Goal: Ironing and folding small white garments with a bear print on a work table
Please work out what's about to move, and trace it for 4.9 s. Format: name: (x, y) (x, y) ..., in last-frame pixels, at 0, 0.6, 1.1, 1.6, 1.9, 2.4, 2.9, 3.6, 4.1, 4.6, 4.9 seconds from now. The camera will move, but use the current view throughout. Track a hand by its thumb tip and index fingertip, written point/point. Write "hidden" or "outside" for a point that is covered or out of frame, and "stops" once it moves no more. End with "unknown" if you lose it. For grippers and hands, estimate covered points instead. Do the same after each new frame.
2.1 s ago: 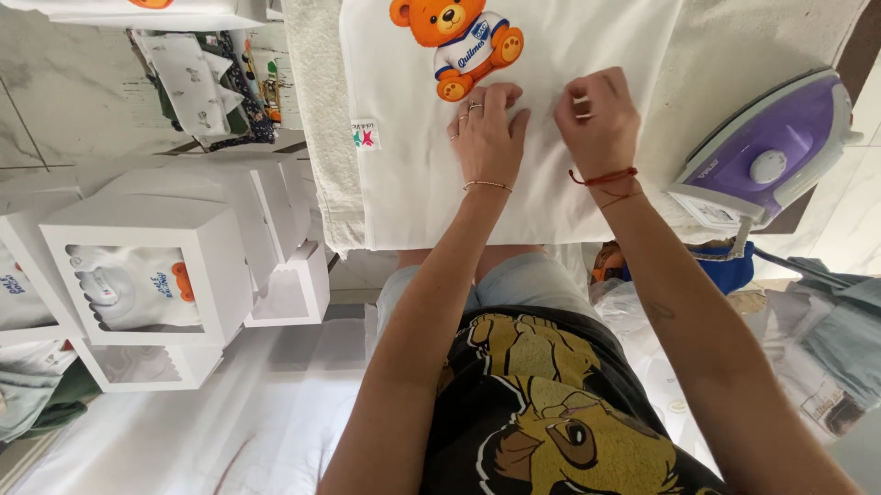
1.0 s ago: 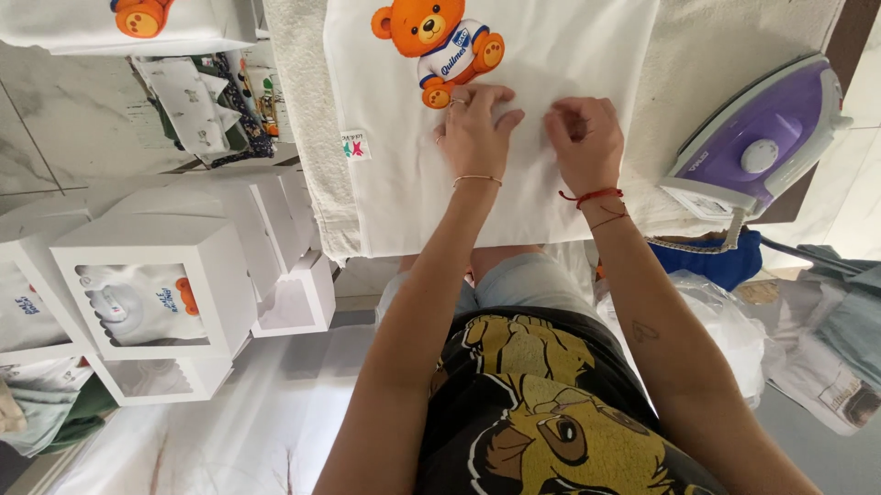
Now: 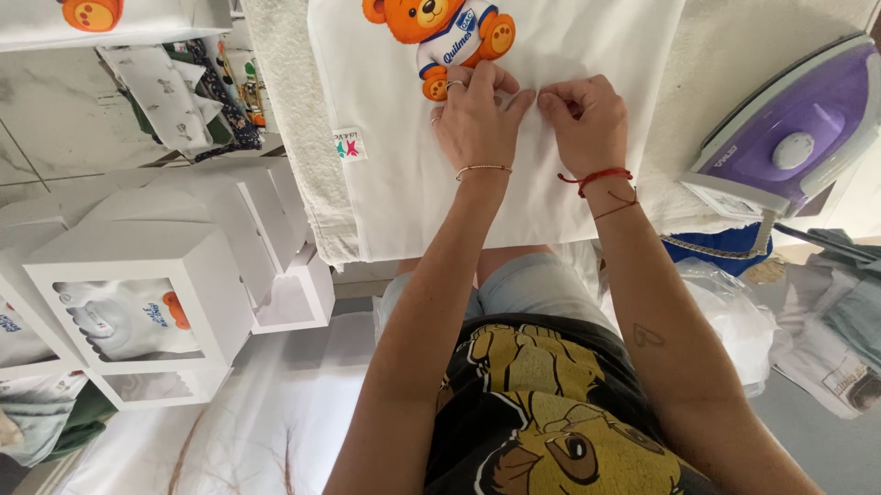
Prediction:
white cloth with bear print: (491, 107) (491, 107) (491, 107) (503, 104) (501, 94) (496, 106) (501, 100) (500, 92) (495, 100) (489, 126) (491, 133)
purple and white iron: (787, 135) (787, 135) (787, 135) (801, 152) (579, 235) (543, 215) (418, 236) (415, 264) (546, 268) (517, 155) (493, 202)
left hand: (528, 94)/(507, 94) (527, 92)/(507, 93) (445, 139)/(450, 136) (367, 278)/(354, 276) (372, 265)/(355, 274) (377, 275)/(367, 279) (366, 272)/(355, 277) (374, 265)/(364, 265) (372, 260)/(365, 261) (357, 282)/(350, 286) (316, 218)/(307, 210)
right hand: (547, 97)/(542, 96) (552, 95)/(547, 98) (624, 224)/(637, 262) (836, 154)/outside (580, 261)/(573, 231) (548, 240)/(523, 222) (418, 268)/(391, 233) (408, 281)/(388, 244) (539, 280)/(525, 238) (499, 148)/(502, 89) (462, 203)/(445, 142)

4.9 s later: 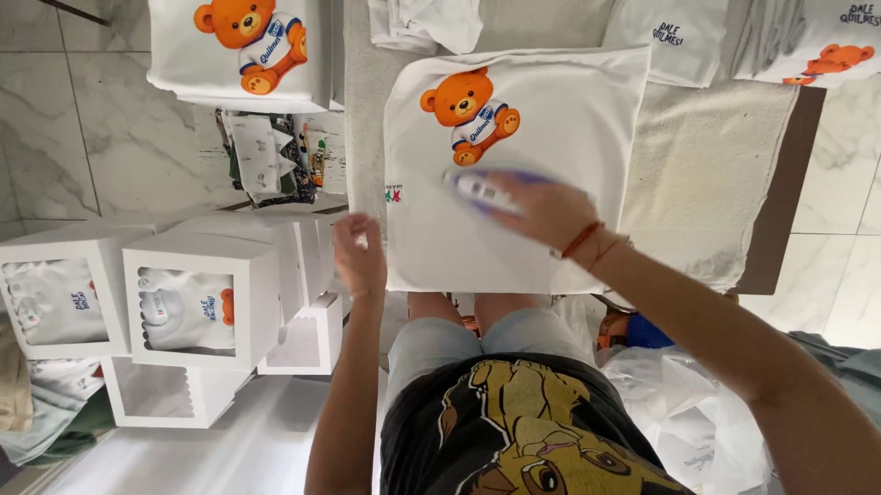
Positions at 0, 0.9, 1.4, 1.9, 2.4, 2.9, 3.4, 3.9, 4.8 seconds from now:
white cloth with bear print: (507, 165) (504, 173) (507, 175) (516, 161) (509, 172) (525, 205) (597, 218) (567, 176) (495, 161)
purple and white iron: (507, 195) (430, 87) (470, 70) (736, 178) (783, 258) stops
left hand: (371, 223)/(365, 218) (399, 42)/(399, 45) (415, 56)/(410, 69) (383, 147)/(370, 134) (411, 313)/(392, 284) (384, 336)/(393, 315) (396, 269)/(433, 207) (381, 252)/(351, 157) (382, 275)/(372, 263)
right hand: (483, 210)/(475, 171) (434, 112)/(433, 82) (476, 106)/(480, 71) (738, 175)/(755, 157) (580, 312)/(591, 285) (626, 332)/(618, 316) (782, 208)/(773, 180) (718, 204)/(711, 160) (762, 232)/(813, 216)

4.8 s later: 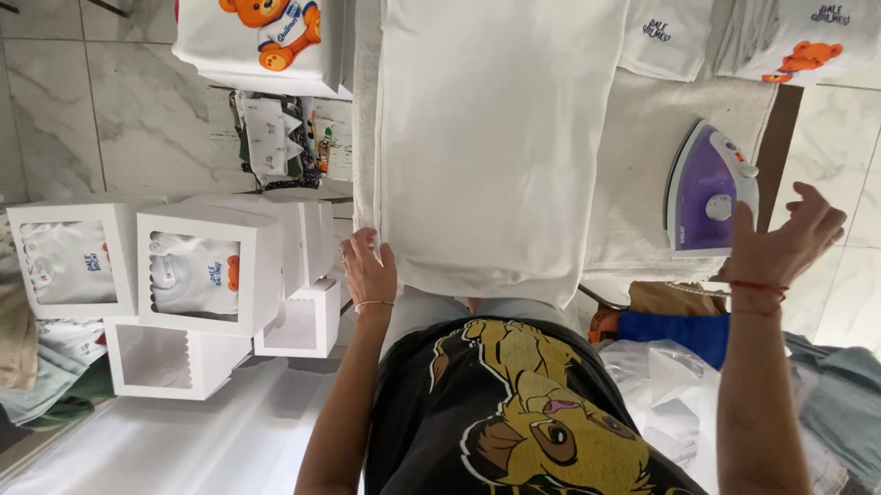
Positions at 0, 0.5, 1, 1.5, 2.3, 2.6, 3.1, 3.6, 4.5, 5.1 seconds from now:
white cloth with bear print: (493, 144) (494, 131) (481, 127) (475, 133) (473, 132) (474, 146) (478, 136) (483, 129) (496, 149) (482, 169)
purple and white iron: (710, 193) (649, 180) (504, 142) (503, 76) (370, 185) (419, 121) (493, 233) (667, 178) (688, 189) (688, 189)
left hand: (384, 247)/(375, 234) (391, 161)/(370, 156) (378, 148)/(368, 150) (391, 225)/(379, 224) (369, 257)/(366, 262) (369, 257)/(366, 262) (369, 255)/(365, 258) (382, 238)/(364, 227) (503, 250)/(505, 226) (385, 250)/(377, 259)
right hand: (735, 211)/(779, 194) (653, 169)/(665, 146) (517, 156)/(509, 120) (504, 83)/(515, 49) (399, 203)/(389, 173) (447, 133)/(448, 100) (507, 276)/(492, 248) (685, 181)/(718, 159) (577, 253)/(587, 245) (521, 288)/(523, 276)

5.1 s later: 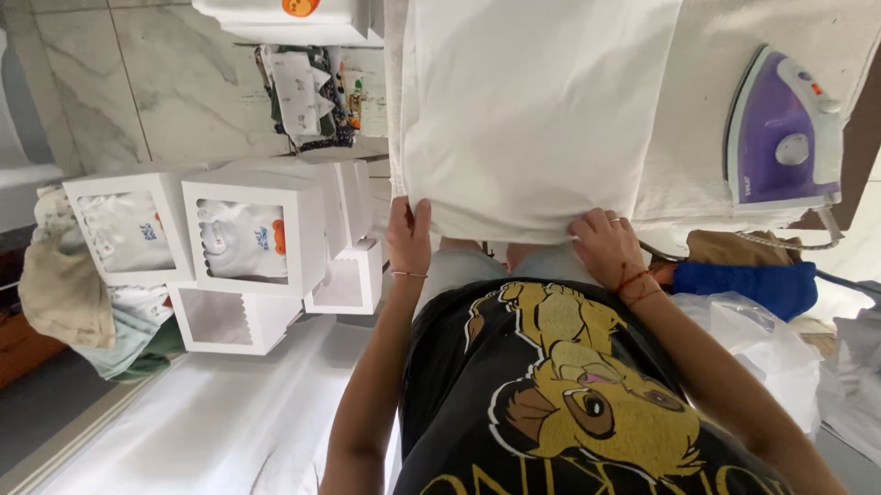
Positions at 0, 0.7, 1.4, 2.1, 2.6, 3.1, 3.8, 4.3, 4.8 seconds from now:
white cloth with bear print: (530, 117) (531, 113) (534, 101) (649, 29) (553, 100) (548, 103) (534, 102) (527, 90) (543, 54)
purple and white iron: (785, 133) (785, 133) (785, 133) (785, 133) (785, 133) (690, 143) (540, 125) (521, 77) (767, 143)
left hand: (428, 212)/(419, 222) (426, 135)/(410, 136) (441, 90)/(415, 86) (370, 19)/(372, 18) (455, 183)/(440, 194) (445, 198)/(446, 212) (440, 207)/(437, 217) (432, 211)/(427, 224) (436, 107)/(406, 81)
right hand: (573, 246)/(575, 233) (631, 172)/(646, 174) (619, 180)/(637, 184) outside (682, 180)/(696, 166) (673, 139)/(700, 103) (528, 127)/(544, 90) (505, 64)/(519, 28) (782, 113)/(789, 118)

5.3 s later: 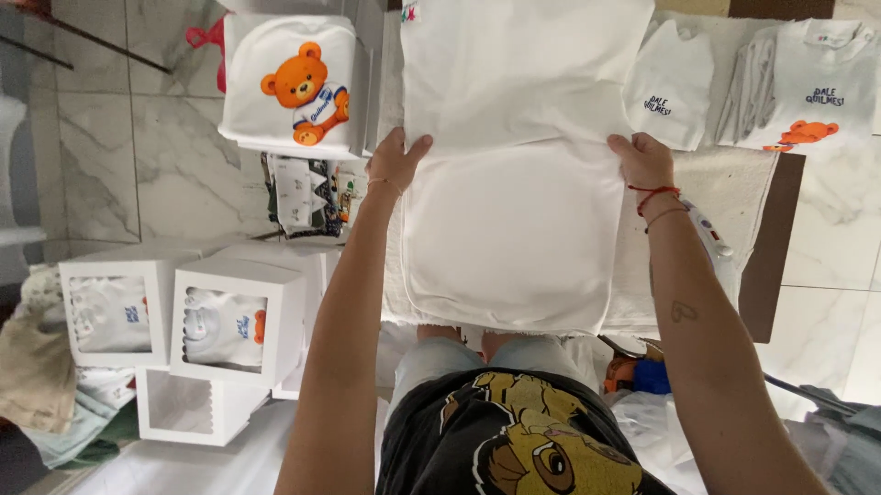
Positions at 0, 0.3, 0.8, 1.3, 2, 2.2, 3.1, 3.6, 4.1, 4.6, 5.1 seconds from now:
white cloth with bear print: (516, 151) (530, 143) (705, 37) (634, 203) (510, 239) (515, 233) (522, 246) (529, 251) (515, 234) (515, 250) (517, 245)
left hand: (430, 138)/(410, 145) (396, 94)/(380, 125) outside (224, 29)/(229, 143) (420, 301)/(403, 307) (410, 301)/(408, 301) (443, 184)/(434, 188) (410, 248)/(392, 231) (414, 229)/(397, 222) (410, 322)/(406, 332) (433, 226)/(419, 233)
right hand: (613, 139)/(621, 149) (665, 127)/(656, 127) outside outside (595, 321)/(606, 325) (606, 328)/(620, 328) (608, 193)/(622, 201) (664, 233)/(659, 218) (587, 235)/(603, 250) (607, 335)/(606, 345) (603, 219)/(615, 225)

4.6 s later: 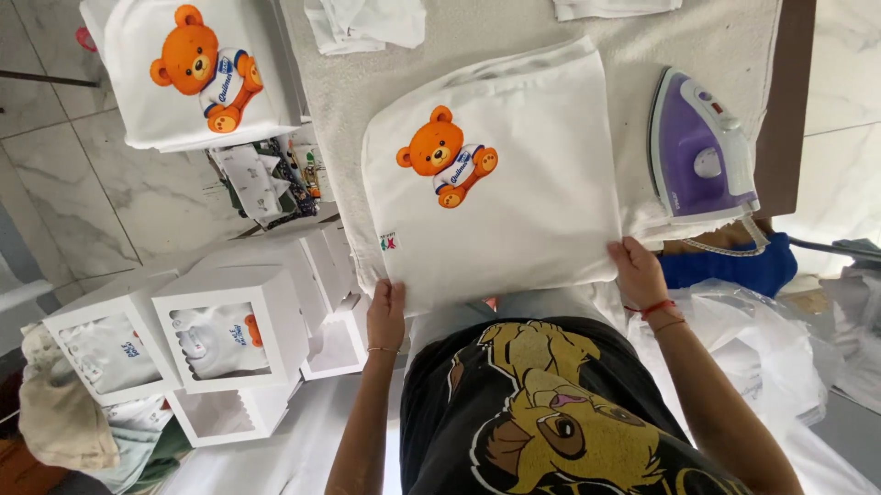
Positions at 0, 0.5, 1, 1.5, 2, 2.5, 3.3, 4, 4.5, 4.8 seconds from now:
white cloth with bear print: (496, 179) (492, 176) (481, 169) (475, 175) (472, 190) (450, 200) (458, 206) (453, 197) (476, 203) (501, 126)
purple and white iron: (702, 151) (702, 151) (702, 151) (689, 145) (502, 133) (473, 172) (432, 238) (667, 159) (698, 165) (698, 165)
left hand: (398, 286)/(398, 297) (387, 181)/(379, 191) (367, 126)/(357, 130) (375, 134)/(364, 144) (380, 117)/(362, 123) (362, 200)/(352, 195) (402, 315)/(400, 312) (394, 307)/(389, 311) (403, 298)/(412, 262) (327, 208)/(278, 204)
right hand: (615, 247)/(615, 257) (583, 119)/(600, 121) (590, 51)/(594, 62) (680, 140)/(733, 111) (482, 142)/(489, 101) (439, 187)/(446, 145) (405, 268)/(403, 225) (655, 154)/(686, 122) (563, 255)/(603, 236) (759, 86)/(779, 67)

